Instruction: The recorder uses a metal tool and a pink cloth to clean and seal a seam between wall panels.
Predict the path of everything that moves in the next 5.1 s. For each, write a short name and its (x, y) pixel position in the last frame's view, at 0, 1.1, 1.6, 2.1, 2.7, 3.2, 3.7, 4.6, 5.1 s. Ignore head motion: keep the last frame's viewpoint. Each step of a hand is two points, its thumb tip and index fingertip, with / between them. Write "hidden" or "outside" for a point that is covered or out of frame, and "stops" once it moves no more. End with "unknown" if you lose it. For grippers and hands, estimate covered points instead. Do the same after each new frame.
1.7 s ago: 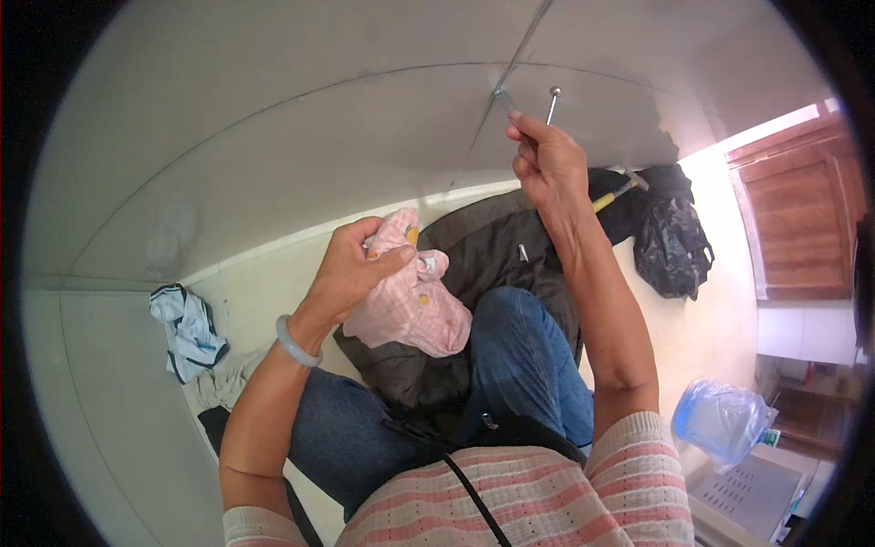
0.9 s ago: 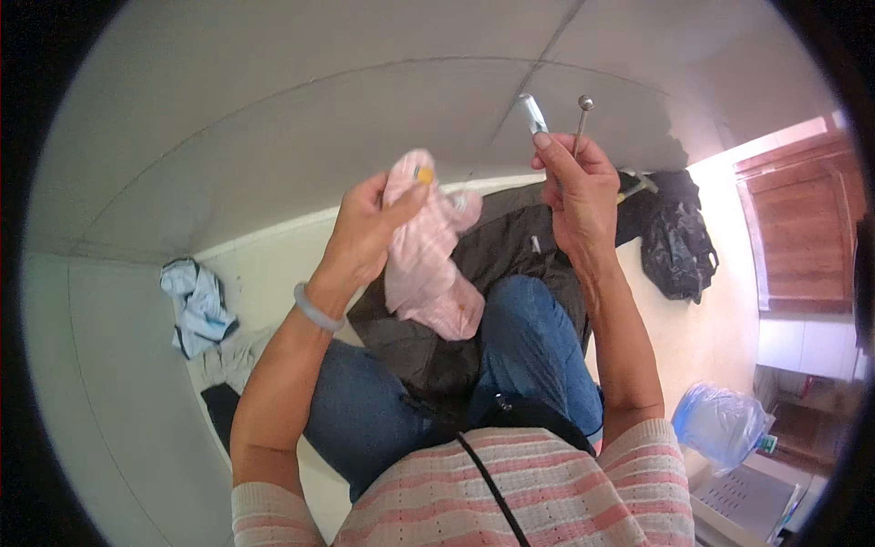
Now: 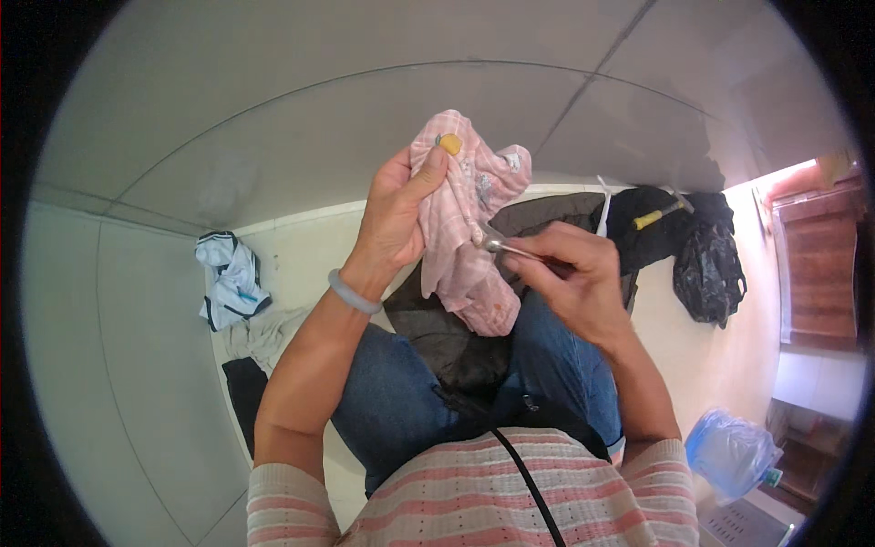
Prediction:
pink plaid cloth: (462, 219) (475, 221) (487, 219) (480, 208) (532, 228) (578, 227) (612, 324) (593, 350) (590, 344)
flat metal scraper blade: (495, 235) (546, 190) (555, 163) (539, 161) (635, 158) (623, 112) (597, 87) (619, 233) (684, 221)
ball-tipped metal rod: (524, 254) (588, 203) (539, 186) (502, 180) (550, 220) (590, 254) (623, 355) (593, 383) (585, 374)
small white plastic tool: (604, 208) hidden (602, 238) (580, 234) (659, 184) (701, 156) (673, 106) (606, 274) (640, 248)
left hand: (439, 148)/(458, 142) (442, 150)/(455, 144) (481, 165)/(474, 130) (509, 182)/(480, 140) (557, 212)/(543, 159) (600, 242)/(576, 184) (633, 348)/(579, 277) (604, 368)/(554, 324) (598, 360)/(551, 315)
right hand: (519, 266)/(515, 241) (567, 220)/(572, 212) (534, 215)/(530, 202) (510, 211)/(513, 187) (640, 198)/(639, 173) (637, 135)/(634, 128) (618, 101)/(616, 99) (619, 234)/(620, 243) (675, 224)/(674, 232)

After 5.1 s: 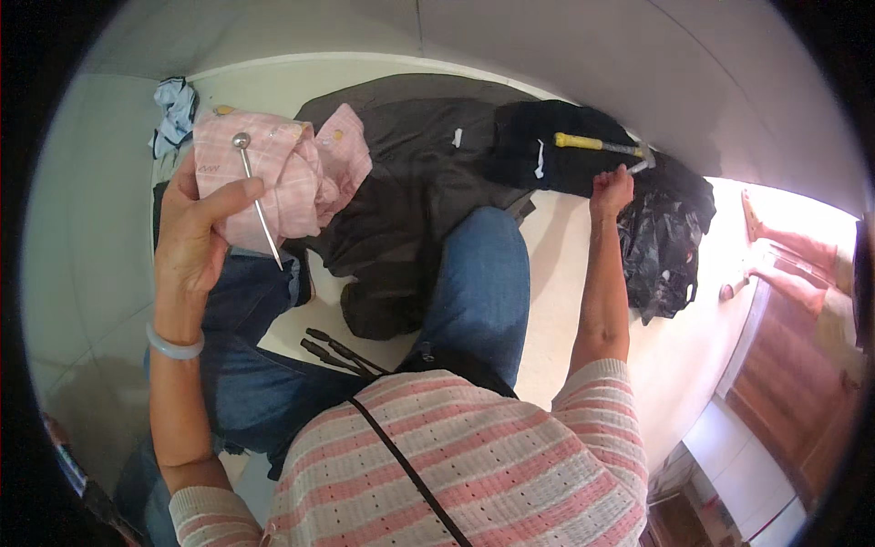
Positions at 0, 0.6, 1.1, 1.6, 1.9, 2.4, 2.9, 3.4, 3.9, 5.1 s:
pink plaid cloth: (280, 175) (264, 163) (248, 153) (246, 148) (247, 145) (255, 138) (258, 132) (270, 151) (277, 150) (295, 156)
flat metal scraper blade: (636, 167) outside outside outside outside outside outside outside outside (706, 51)
ball-tipped metal rod: (257, 201) (265, 205) (246, 196) (244, 190) (247, 188) (256, 180) (258, 174) (270, 188) (272, 188) (267, 178)
left hand: (255, 184)/(243, 132) (264, 195)/(246, 125) (249, 186)/(230, 118) (244, 179)/(231, 114) (249, 177)/(234, 111) (257, 168)/(241, 104) (260, 161)/(247, 96) (272, 176)/(255, 111) stops
right hand: (623, 165)/(617, 173) outside outside outside outside outside outside outside outside (722, 75)/(720, 77)

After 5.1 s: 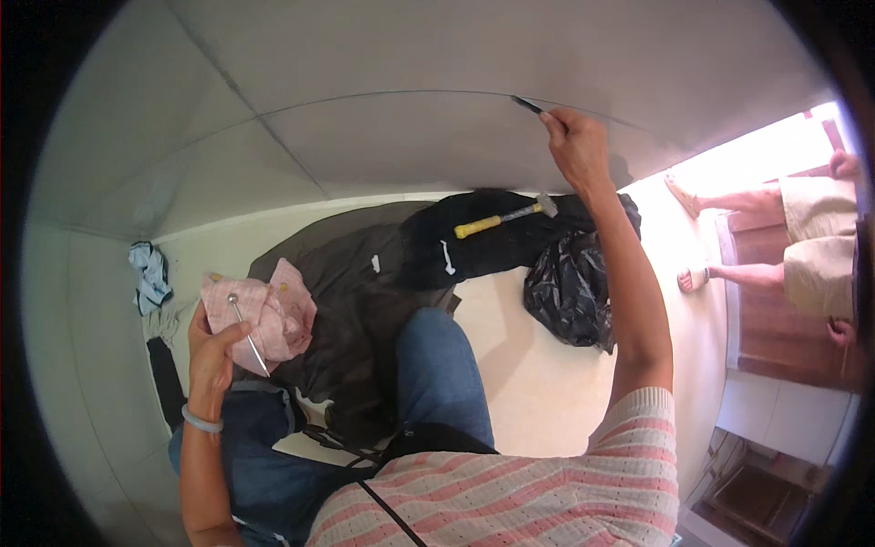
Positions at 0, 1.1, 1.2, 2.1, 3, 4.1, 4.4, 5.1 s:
pink plaid cloth: (262, 315) (278, 320) (280, 319) (283, 321) (284, 318) (281, 317) stops
flat metal scraper blade: (528, 105) (635, 131) (637, 131) (688, 160) (684, 151) (647, 136) (630, 130) (519, 127)
ball-tipped metal rod: (247, 334) (264, 342) (265, 341) (262, 336) (267, 334) (268, 343) stops
left hand: (247, 328)/(229, 286) (263, 336)/(250, 296) (264, 337)/(251, 297) (261, 332)/(250, 292) (266, 330)/(255, 289) (267, 338)/(254, 292) (265, 342)/(251, 294) (264, 339)/(245, 294)
right hand: (547, 116)/(549, 118) (648, 141)/(650, 142) (650, 142)/(652, 143) (686, 161)/(683, 161) (681, 155)/(676, 154) (640, 144)/(637, 144) (624, 139)/(619, 138) (533, 143)/(529, 157)

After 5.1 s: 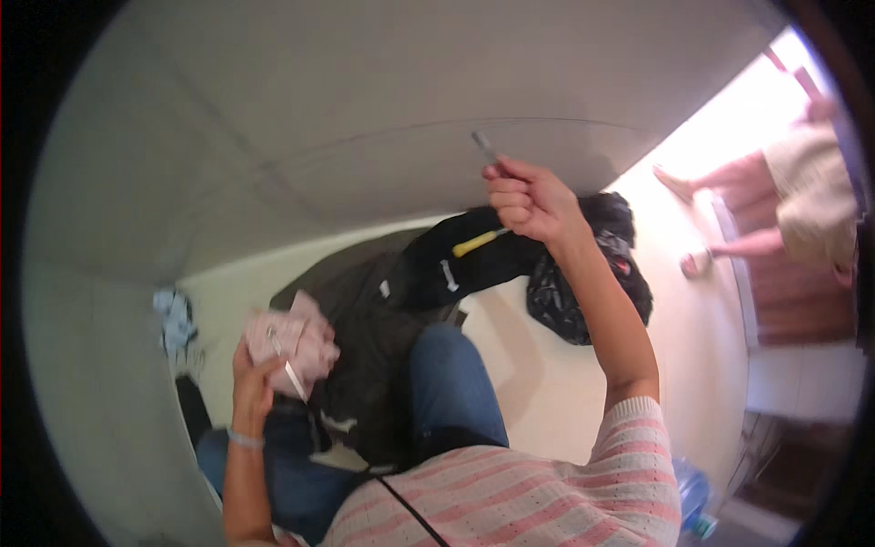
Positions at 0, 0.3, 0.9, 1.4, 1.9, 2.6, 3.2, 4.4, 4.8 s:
pink plaid cloth: (294, 343) (277, 338) (247, 364) (222, 356) (209, 335) (203, 332) (212, 336) (193, 331) (144, 347)
flat metal scraper blade: (485, 148) (377, 212) hidden hidden (252, 356) (200, 314) (175, 252) (164, 219) (441, 243)
ball-tipped metal rod: (287, 365) (274, 360) (243, 398) (205, 382) (185, 341) (198, 327) (203, 324) (195, 329) (146, 348)
left hand: (285, 361)/(265, 323) (270, 356)/(248, 308) (242, 404)/(211, 339) (210, 396)/(196, 343) (190, 363)/(187, 317) (191, 326)/(181, 298) (198, 321)/(186, 298) (189, 323)/(179, 303) (139, 348)/(135, 328)
right hand: (500, 160)/(497, 174) (405, 217)/(408, 247) (295, 338)/(304, 364) (246, 387)/(251, 400) (262, 361)/(275, 362) (202, 329)/(206, 327) (181, 273)/(188, 270) (170, 227)/(179, 233) (449, 253)/(456, 268)

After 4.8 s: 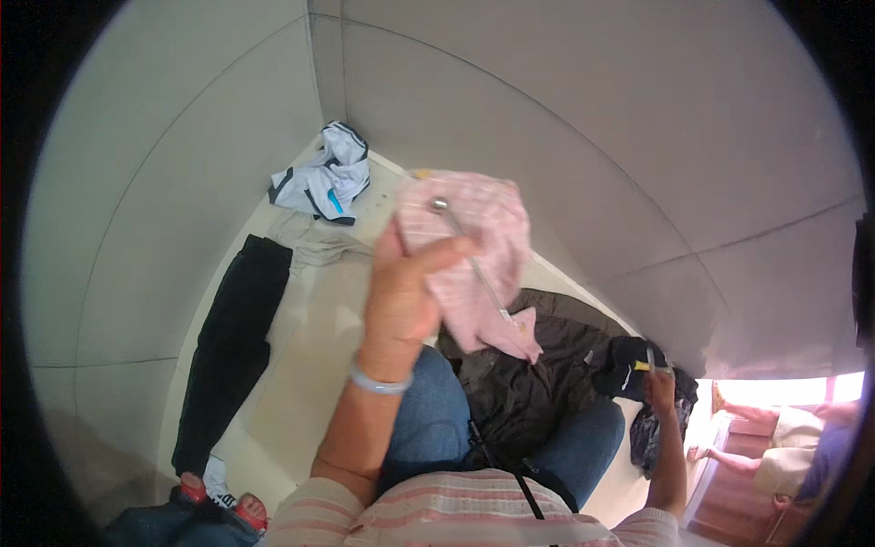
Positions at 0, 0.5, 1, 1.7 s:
pink plaid cloth: (468, 253) (275, 248) (243, 226) (262, 264)
flat metal scraper blade: (651, 360) hidden hidden (431, 312)
ball-tipped metal rod: (473, 260) (234, 236) (198, 170) (233, 229)
left hand: (466, 248)/(447, 195) (228, 238)/(220, 213) (190, 180)/(194, 156) (187, 221)/(199, 206)
right hand: (651, 370)/(648, 382) (606, 468)/(602, 466) (564, 425)/(559, 422) (444, 327)/(443, 334)

